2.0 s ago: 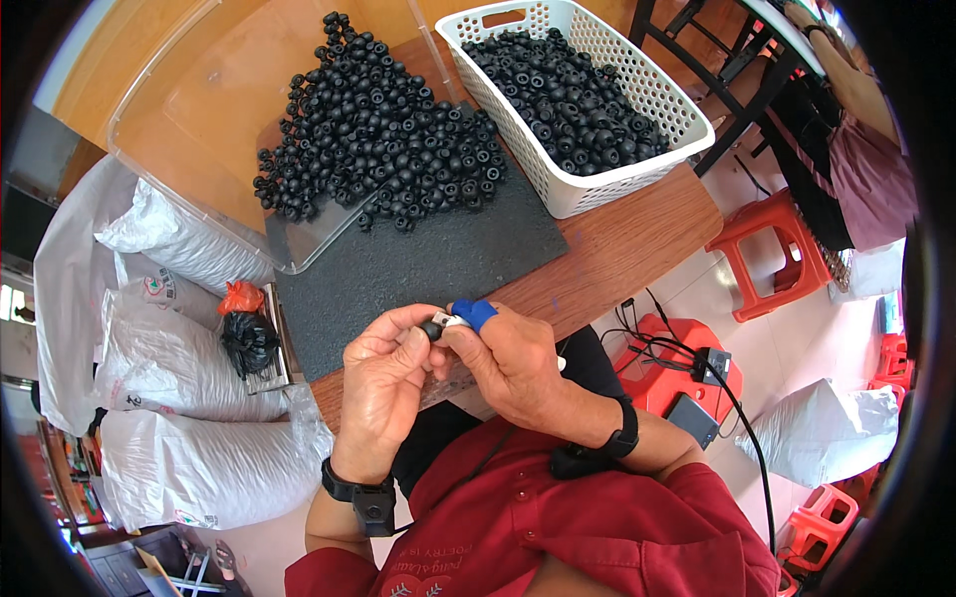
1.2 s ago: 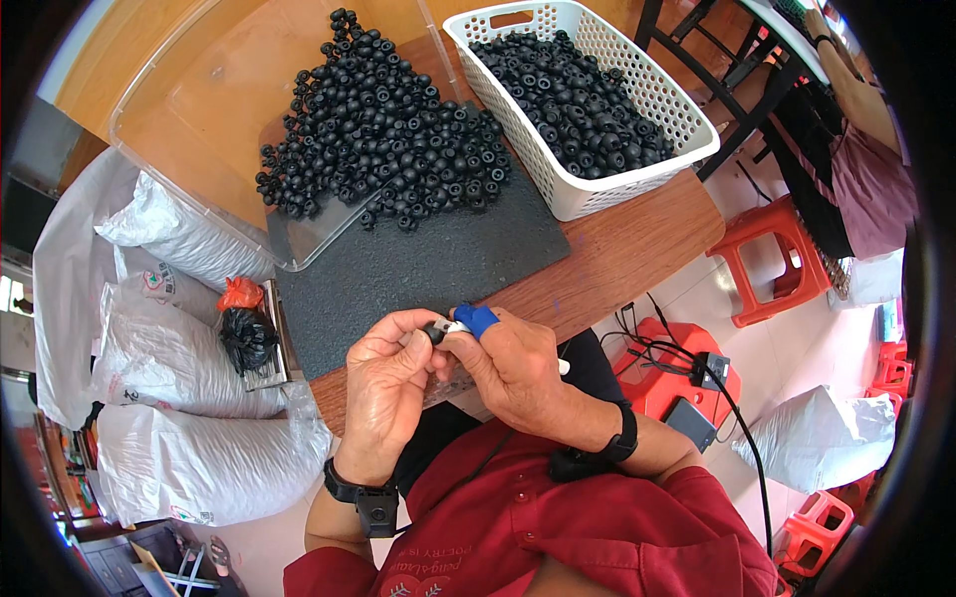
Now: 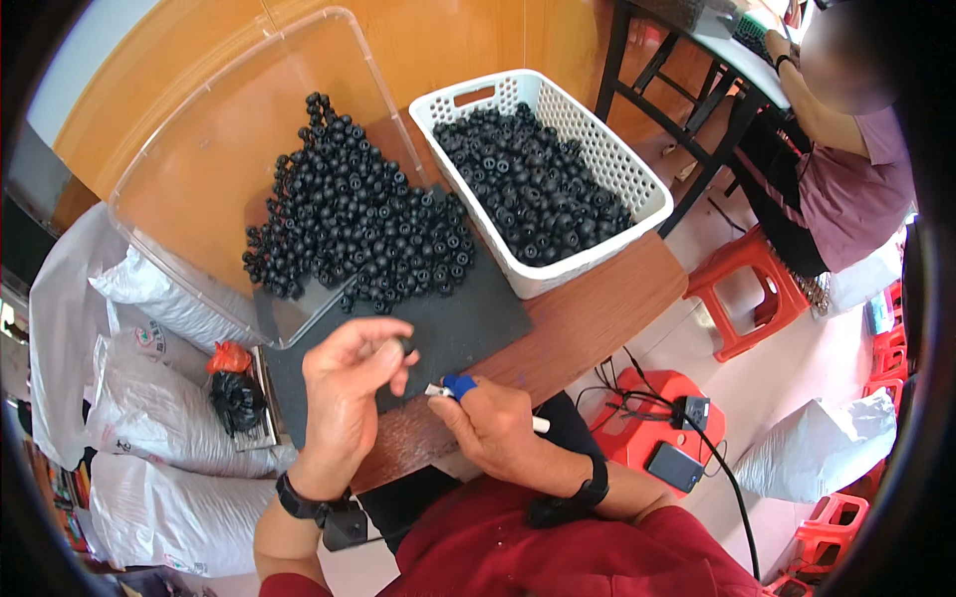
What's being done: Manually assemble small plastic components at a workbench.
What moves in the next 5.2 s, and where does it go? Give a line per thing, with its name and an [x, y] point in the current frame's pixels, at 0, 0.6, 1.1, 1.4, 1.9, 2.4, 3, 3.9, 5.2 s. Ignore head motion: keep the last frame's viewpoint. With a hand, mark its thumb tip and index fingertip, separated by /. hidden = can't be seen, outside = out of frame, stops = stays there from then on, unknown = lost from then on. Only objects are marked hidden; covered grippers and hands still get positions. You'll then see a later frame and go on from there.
white-handled trimming knife: [445, 391] [453, 380] [446, 384] [445, 386] [427, 379] [426, 391] [424, 398] [437, 403] [443, 393]
left hand: [400, 339]/[408, 327] [332, 290]/[333, 273] [355, 306]/[343, 292] [342, 303]/[333, 293] [392, 393]/[407, 382] [389, 400]/[407, 393] [389, 402]/[406, 393] [387, 397]/[405, 392] [352, 309]/[349, 292]
right hand: [435, 404]/[462, 410] [449, 391]/[471, 396] [439, 397]/[466, 404] [440, 400]/[465, 405] [417, 393]/[440, 398] [426, 400]/[445, 406] [419, 412]/[441, 414] [417, 419]/[443, 413] [433, 408]/[461, 411]

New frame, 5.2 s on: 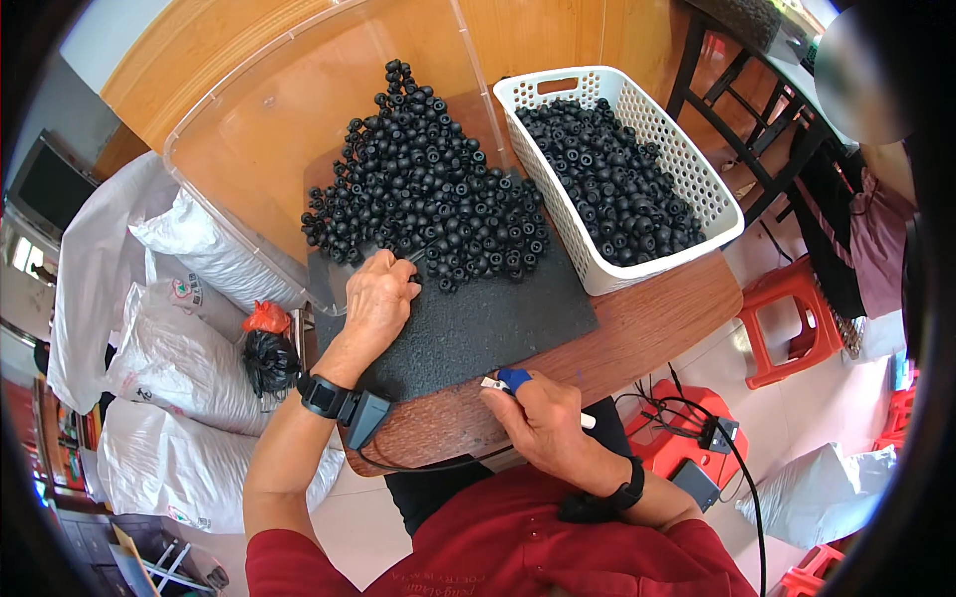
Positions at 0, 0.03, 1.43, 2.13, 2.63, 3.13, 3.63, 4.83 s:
white-handled trimming knife: [499, 385] [499, 385] [493, 379] [488, 381] [489, 386] [484, 399] [499, 381] [505, 381]
left hand: [411, 288]/[410, 270] [411, 289]/[410, 272] [464, 380]/[477, 367] [452, 381]/[467, 367] [453, 383]/[470, 371] [455, 387]/[473, 378] [460, 386]/[475, 376] [424, 284]/[427, 257]
right hand: [487, 398]/[514, 404] [487, 398]/[514, 404] [484, 393]/[503, 399] [479, 395]/[500, 400] [474, 397]/[501, 401] [470, 408]/[497, 413] [480, 396]/[496, 397] [492, 393]/[512, 403]

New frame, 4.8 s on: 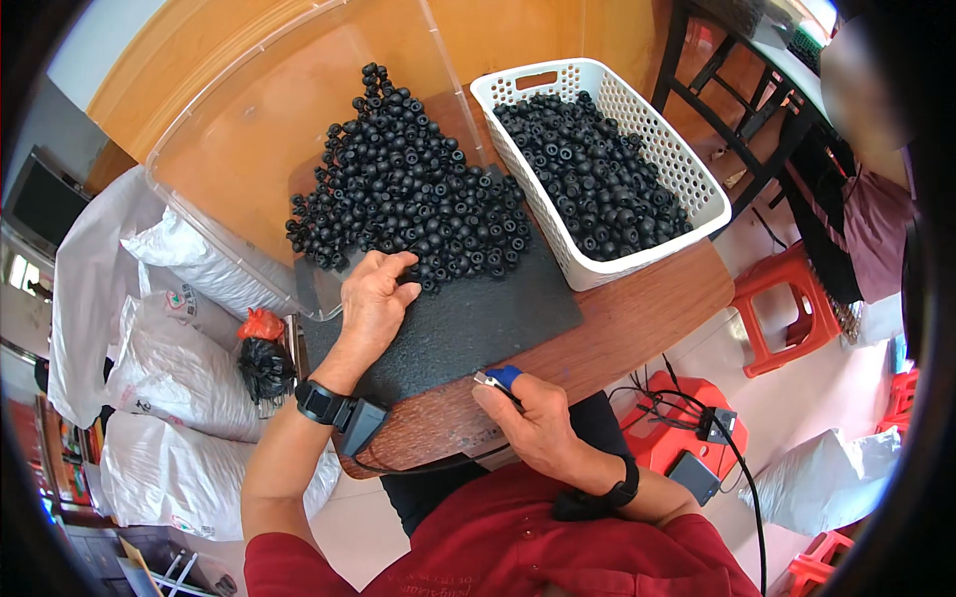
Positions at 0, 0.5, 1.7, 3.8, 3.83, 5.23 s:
white-handled trimming knife: [491, 382] [493, 385] [502, 400] [475, 380] stops
small black plastic cap: hidden hidden [432, 327] [408, 299] [406, 300] [447, 393]
left hand: [409, 288]/[412, 260] [418, 291]/[411, 281] [300, 189]/[297, 175] [408, 306]/[407, 290] [408, 308]/[407, 291] [449, 408]/[449, 376]

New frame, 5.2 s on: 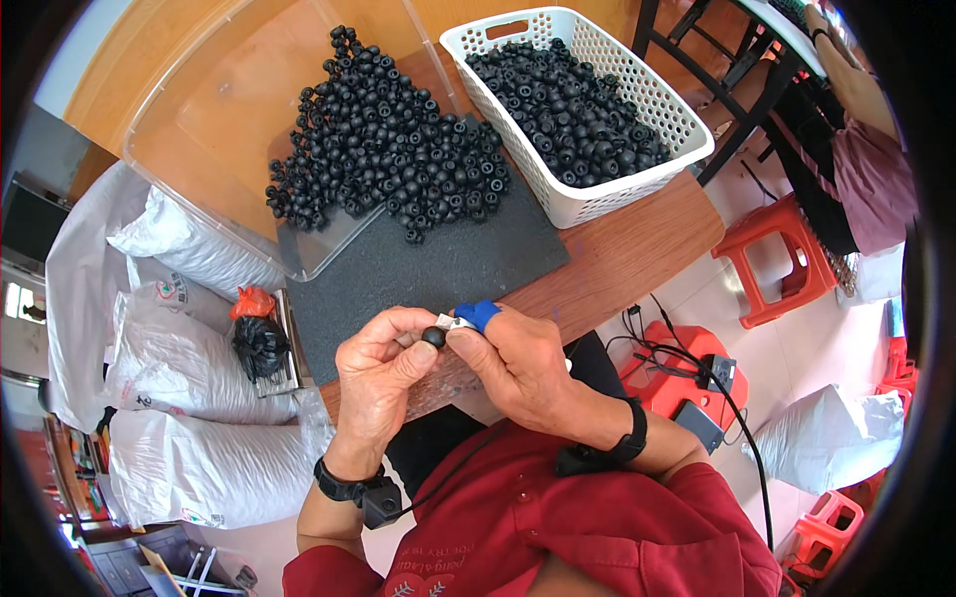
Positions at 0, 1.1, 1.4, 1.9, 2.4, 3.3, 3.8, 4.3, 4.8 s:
white-handled trimming knife: [459, 324] [455, 337] [458, 344] [473, 334] [473, 329] [485, 323] [486, 326] [481, 311] [470, 317]
small black plastic cap: hidden hidden hidden hidden hidden hidden [398, 240] [407, 285] [437, 324]
left hand: [434, 350]/[433, 318] [429, 350]/[434, 326] [429, 354]/[440, 331] [421, 347]/[442, 331] [435, 347]/[447, 328] [386, 216]/[386, 211] [412, 243]/[387, 241] [412, 292]/[416, 275] [433, 332]/[439, 308]
right hand: [455, 336]/[480, 348] [447, 354]/[474, 354] [443, 363]/[462, 329] [452, 349]/[476, 343] [459, 341]/[469, 350] [478, 334]/[477, 335] [475, 337]/[476, 335] [471, 326]/[484, 331] [462, 331]/[482, 337]

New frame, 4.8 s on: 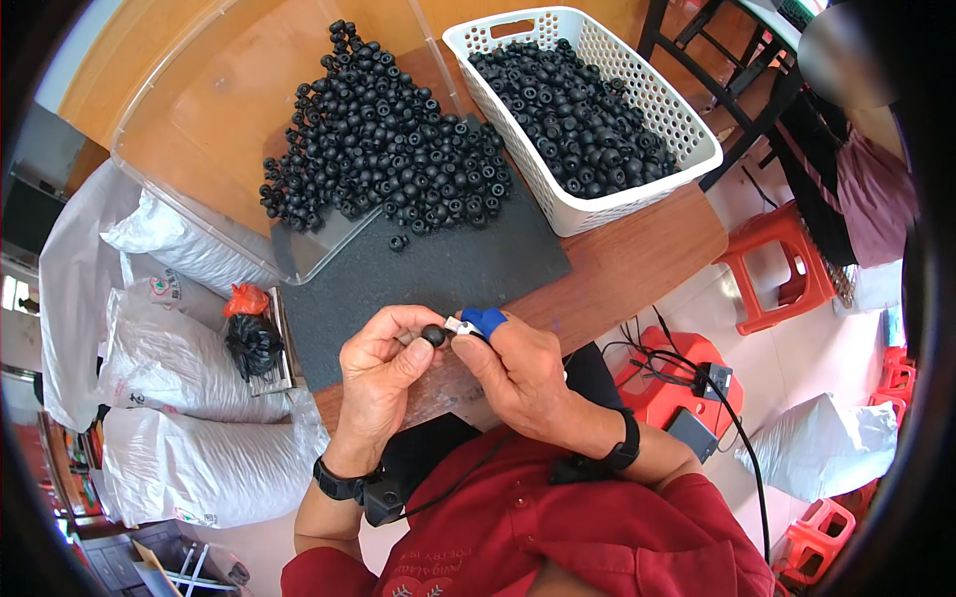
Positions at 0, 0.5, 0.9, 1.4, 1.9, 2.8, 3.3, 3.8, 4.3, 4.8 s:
white-handled trimming knife: [468, 328] [462, 339] [464, 350] [474, 344] [482, 337] [474, 339] [488, 325] [474, 328] [472, 334] [468, 342]
small black plastic cap: [433, 334] [437, 345] [440, 353] [437, 344] [495, 161] hidden hidden hidden hidden hidden
small black plastic cap: [397, 242] [397, 242] [397, 242] [397, 242] hidden hidden [401, 289] [440, 333] [447, 344] [448, 347]
left hand: [429, 344]/[435, 318] [435, 352]/[443, 328] [433, 359]/[446, 335] [433, 346]/[444, 329] [494, 154]/[497, 152] [412, 250]/[392, 238] [400, 286]/[403, 277] [429, 332]/[438, 314] [436, 342]/[446, 325] [434, 347]/[445, 327]
right hand: [460, 342]/[480, 348] [453, 354]/[481, 356] [448, 366]/[470, 333] [455, 361]/[474, 350] [471, 349]/[492, 360] [463, 354]/[474, 351] [476, 340]/[494, 351] [467, 342]/[486, 348] [463, 346]/[485, 353] [452, 362]/[480, 350]

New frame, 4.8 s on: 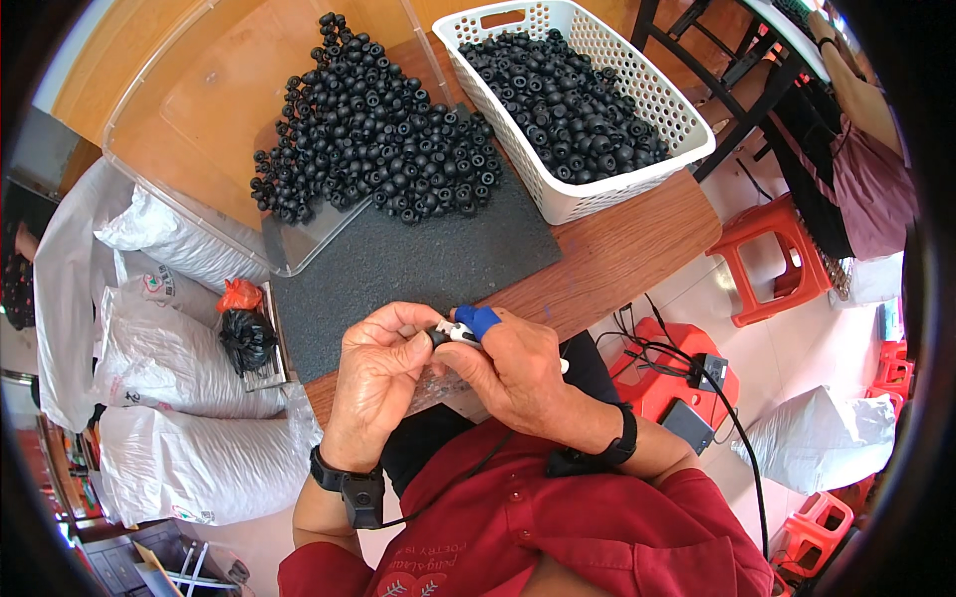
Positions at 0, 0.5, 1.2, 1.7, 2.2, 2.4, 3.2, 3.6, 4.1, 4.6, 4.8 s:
white-handled trimming knife: [459, 331] [459, 338] [464, 327] [460, 329] [471, 323] [475, 325] [484, 318] [482, 319] [475, 316] [474, 299] [460, 306]
small black plastic cap: [436, 336] [440, 342] [425, 333] [435, 342] [426, 293] [488, 126] hidden hidden hidden hidden hidden
small black plastic cap: hidden hidden hidden hidden hidden hidden hidden hidden [377, 213] [400, 285] [417, 309]
left hand: [423, 336]/[435, 317] [427, 340]/[444, 324] [414, 334]/[430, 318] [430, 349]/[436, 325] [423, 290]/[430, 281] [477, 115]/[479, 114] [371, 227]/[376, 202] [384, 217]/[376, 193] [379, 218]/[373, 206] [408, 295]/[404, 277] [421, 320]/[426, 291]
right hand: [442, 352]/[471, 340] [441, 359]/[464, 321] [446, 346]/[464, 326] [443, 347]/[467, 353] [464, 336]/[466, 341] [465, 337]/[474, 347] [473, 332]/[481, 338] [472, 333]/[483, 337] [468, 331]/[482, 340] [472, 312]/[485, 323] [457, 319]/[477, 332]

